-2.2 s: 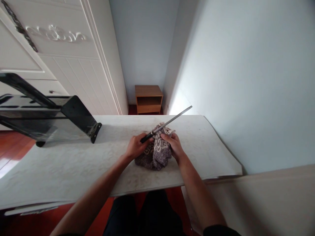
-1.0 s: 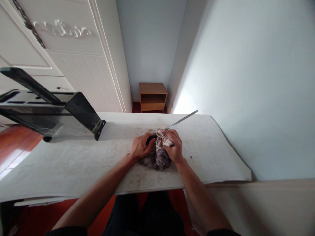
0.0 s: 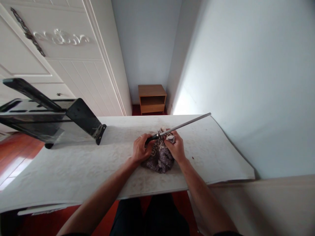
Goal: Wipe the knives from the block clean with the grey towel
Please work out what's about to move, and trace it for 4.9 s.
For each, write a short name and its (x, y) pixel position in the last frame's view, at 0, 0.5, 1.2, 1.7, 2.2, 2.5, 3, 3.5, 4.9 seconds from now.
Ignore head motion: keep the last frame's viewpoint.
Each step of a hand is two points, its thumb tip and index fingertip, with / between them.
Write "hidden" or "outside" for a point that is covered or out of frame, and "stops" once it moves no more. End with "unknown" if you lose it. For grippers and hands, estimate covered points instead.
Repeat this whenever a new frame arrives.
black-handled sharpening steel: (175, 128) (169, 123) (169, 127) (167, 125) (165, 121) (163, 123) (167, 129) (158, 120) (162, 125)
left hand: (153, 141)/(152, 139) (151, 137)/(150, 136) (150, 136)/(150, 136) (150, 135)/(148, 134) (152, 135)/(151, 135) (152, 135)/(150, 135) (151, 139)/(153, 136) (151, 133)/(150, 136) (154, 134)/(154, 140)
right hand: (165, 139)/(164, 132) (163, 143)/(159, 137) (164, 139)/(160, 132) (162, 140)/(157, 133) (164, 134)/(164, 130) (164, 136)/(164, 132) (166, 134)/(166, 132) (163, 134)/(165, 133) (167, 132)/(170, 131)

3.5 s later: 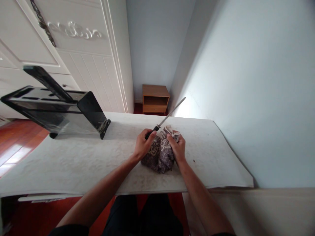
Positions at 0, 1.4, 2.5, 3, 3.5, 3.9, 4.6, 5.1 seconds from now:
black-handled sharpening steel: (164, 120) (167, 125) (169, 126) (162, 127) stops
left hand: (155, 132)/(155, 135) (158, 134)/(158, 140) (161, 137)/(159, 142) (158, 134)/(160, 140) (158, 135)/(160, 141) stops

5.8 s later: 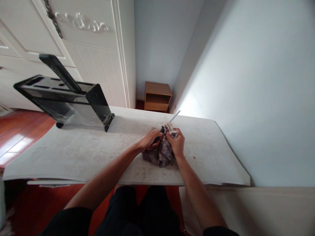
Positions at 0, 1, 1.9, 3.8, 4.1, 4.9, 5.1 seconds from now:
black-handled sharpening steel: (168, 124) (179, 125) (157, 127) outside outside outside (27, 49)
grey patterned towel: (161, 150) (159, 150) (164, 145) stops
left hand: (162, 133)/(161, 139) (165, 135)/(161, 139) (131, 113)/(129, 118) unknown
right hand: (168, 132)/(169, 131) (174, 129)/(174, 128) (190, 129)/(187, 132) (179, 136)/(180, 132) stops

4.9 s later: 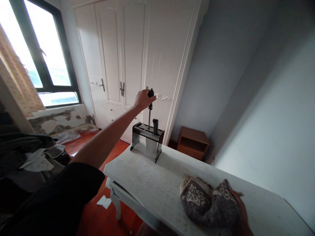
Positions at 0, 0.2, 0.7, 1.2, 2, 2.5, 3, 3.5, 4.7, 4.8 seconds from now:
black-handled sharpening steel: (150, 112) (150, 115) (148, 123) stops
grey patterned towel: (210, 203) (210, 204) (208, 202) (208, 202) (208, 202) (200, 200) (204, 202) (208, 205) outside outside
left hand: (155, 98)/(150, 99) (155, 104)/(151, 104) (152, 118)/(150, 112) (151, 122)/(150, 116) (132, 135)/(130, 134) (135, 139)/(134, 140) (176, 175)/(178, 172) outside/(216, 218) outside outside
right hand: (228, 195)/(227, 192) (228, 194)/(227, 192) (227, 195)/(226, 191) (227, 195)/(225, 190) (226, 195)/(225, 191) (224, 190)/(224, 190) (243, 201)/(234, 199) (233, 217)/(233, 213) outside outside

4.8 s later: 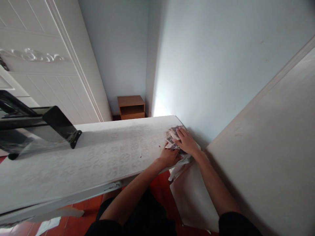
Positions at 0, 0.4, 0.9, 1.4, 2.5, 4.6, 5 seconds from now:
black-handled sharpening steel: (10, 110) (10, 110) (10, 110) (10, 110) (45, 107) (176, 101) (178, 102)
black and clear knife block: (33, 132) (33, 132) (33, 132) (33, 132) (60, 128) (173, 114) (174, 115)
left hand: (182, 159)/(180, 150) (161, 161)/(164, 155) (81, 158)/(87, 157) outside (25, 132)/(33, 141) unknown
right hand: (174, 140)/(175, 130) (179, 141)/(176, 137) (161, 136)/(162, 130) (66, 143)/(77, 123) (78, 133)/(84, 113) (179, 108)/(180, 111) (182, 109)/(181, 112)

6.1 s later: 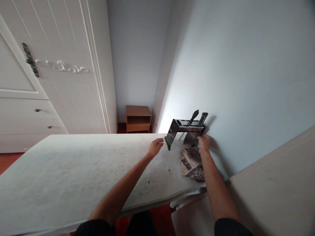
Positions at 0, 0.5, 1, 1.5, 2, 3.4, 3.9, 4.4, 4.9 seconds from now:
left hand: (164, 144)/(165, 140) (123, 151)/(125, 150) (119, 156)/(124, 155) (122, 158)/(126, 156) (126, 158)/(130, 157) (134, 153)/(138, 151) (134, 148)/(137, 148) (132, 149)/(133, 154) (131, 149)/(133, 158)
right hand: (198, 134)/(201, 134) (146, 148)/(145, 151) (126, 155)/(126, 158) (126, 157)/(125, 158) (129, 151)/(129, 154) (136, 147)/(135, 149) (137, 145)/(138, 150) (143, 143)/(146, 153) (139, 144)/(142, 155)

